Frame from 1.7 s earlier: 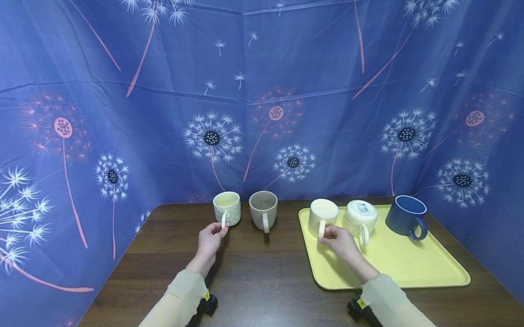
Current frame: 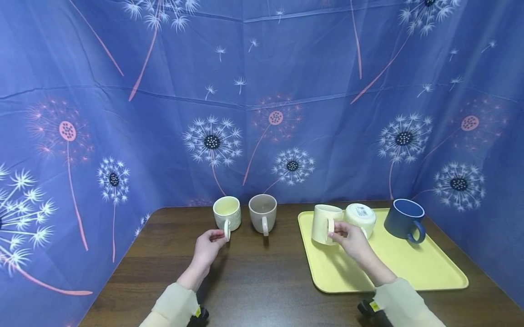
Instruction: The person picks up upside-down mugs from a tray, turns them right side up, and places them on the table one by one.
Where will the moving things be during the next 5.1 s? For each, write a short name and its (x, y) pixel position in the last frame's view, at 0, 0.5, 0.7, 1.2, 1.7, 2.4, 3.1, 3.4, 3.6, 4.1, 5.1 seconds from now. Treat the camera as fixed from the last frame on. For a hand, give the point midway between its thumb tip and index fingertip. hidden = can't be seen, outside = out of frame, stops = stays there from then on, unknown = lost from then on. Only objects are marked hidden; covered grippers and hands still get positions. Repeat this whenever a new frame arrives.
tall cream mug: (327, 225) (328, 229) (328, 232) (329, 238) (328, 242) (323, 248) (317, 258) (312, 262) (308, 264) (303, 273) (298, 279)
left hand: (230, 238) (235, 236) (238, 235) (246, 236) (252, 238) (267, 239) (288, 243) (293, 243) (295, 243) (301, 250) (298, 255)
right hand: (336, 233) (338, 231) (338, 231) (338, 236) (339, 236) (335, 239) (328, 246) (321, 248) (317, 251) (311, 257) (306, 261)

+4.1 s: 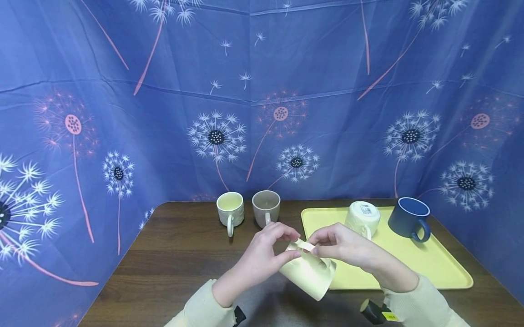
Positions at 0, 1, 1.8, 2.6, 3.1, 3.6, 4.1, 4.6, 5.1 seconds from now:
tall cream mug: (307, 271) (302, 276) (295, 264) (301, 263) (307, 265) (311, 269) (313, 273) (311, 278) (310, 282)
left hand: (305, 247) (301, 253) (290, 241) (294, 244) (293, 250) (295, 255) (293, 248) (300, 261) (301, 270)
right hand: (315, 255) (310, 259) (313, 247) (315, 245) (314, 244) (313, 247) (311, 253) (308, 260) (307, 263)

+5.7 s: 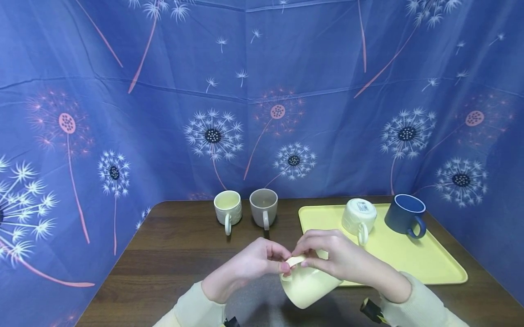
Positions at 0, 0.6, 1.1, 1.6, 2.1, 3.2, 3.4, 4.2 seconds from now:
tall cream mug: (308, 282) (301, 267) (288, 252) (274, 242) (256, 229) (214, 214) (207, 212) (193, 205)
left hand: (298, 272) (287, 264) (273, 256) (258, 248) (240, 239) (201, 226) (195, 223) (187, 215)
right hand: (303, 265) (316, 247) (335, 233) (351, 226) (362, 223) (382, 226) (382, 229) (377, 236)

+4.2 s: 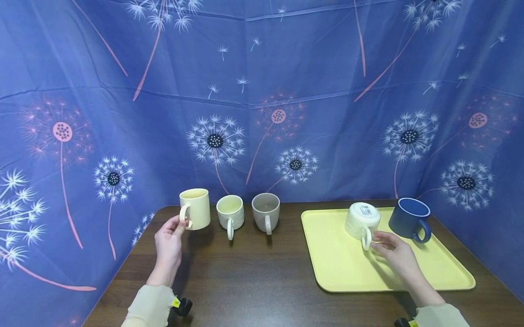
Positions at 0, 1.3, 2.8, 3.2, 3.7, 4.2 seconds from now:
left hand: (189, 219) (195, 214) (197, 234) (197, 234) (195, 238) (192, 238)

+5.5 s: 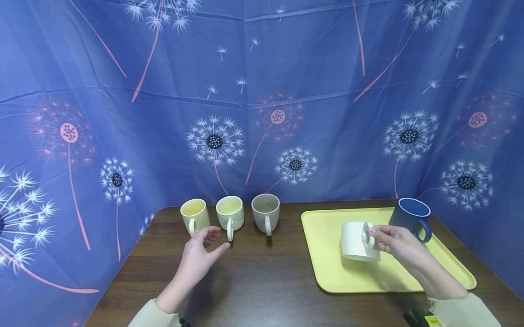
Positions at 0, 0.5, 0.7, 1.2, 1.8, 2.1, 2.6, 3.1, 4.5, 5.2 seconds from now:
wide white embossed mug: (359, 242) (357, 246) (356, 248) (348, 257) (335, 268) (330, 273) (321, 285) (315, 294) (301, 290) (298, 280)
left hand: (228, 240) (237, 243) (242, 244) (258, 246) (273, 245) (282, 247) (299, 255) (318, 267) (306, 267) (296, 259)
right hand: (376, 235) (373, 232) (372, 234) (364, 239) (352, 254) (344, 258) (333, 269) (326, 276) (316, 266) (311, 257)

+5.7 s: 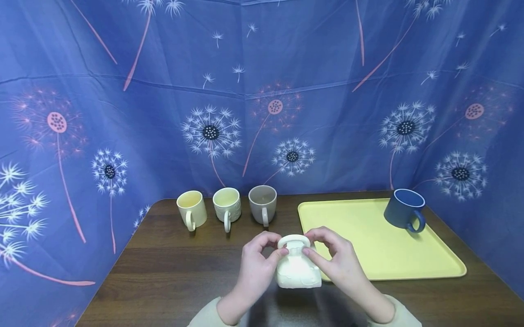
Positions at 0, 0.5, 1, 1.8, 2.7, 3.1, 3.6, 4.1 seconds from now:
wide white embossed mug: (298, 266) (302, 269) (308, 273) (311, 276) (314, 282) (315, 281) (312, 272) (301, 255)
left hand: (293, 249) (295, 251) (296, 257) (295, 255) (301, 273) (300, 277) (298, 276) (288, 272)
right hand: (310, 247) (312, 248) (311, 250) (307, 256) (305, 265) (303, 267) (311, 255) (331, 235)

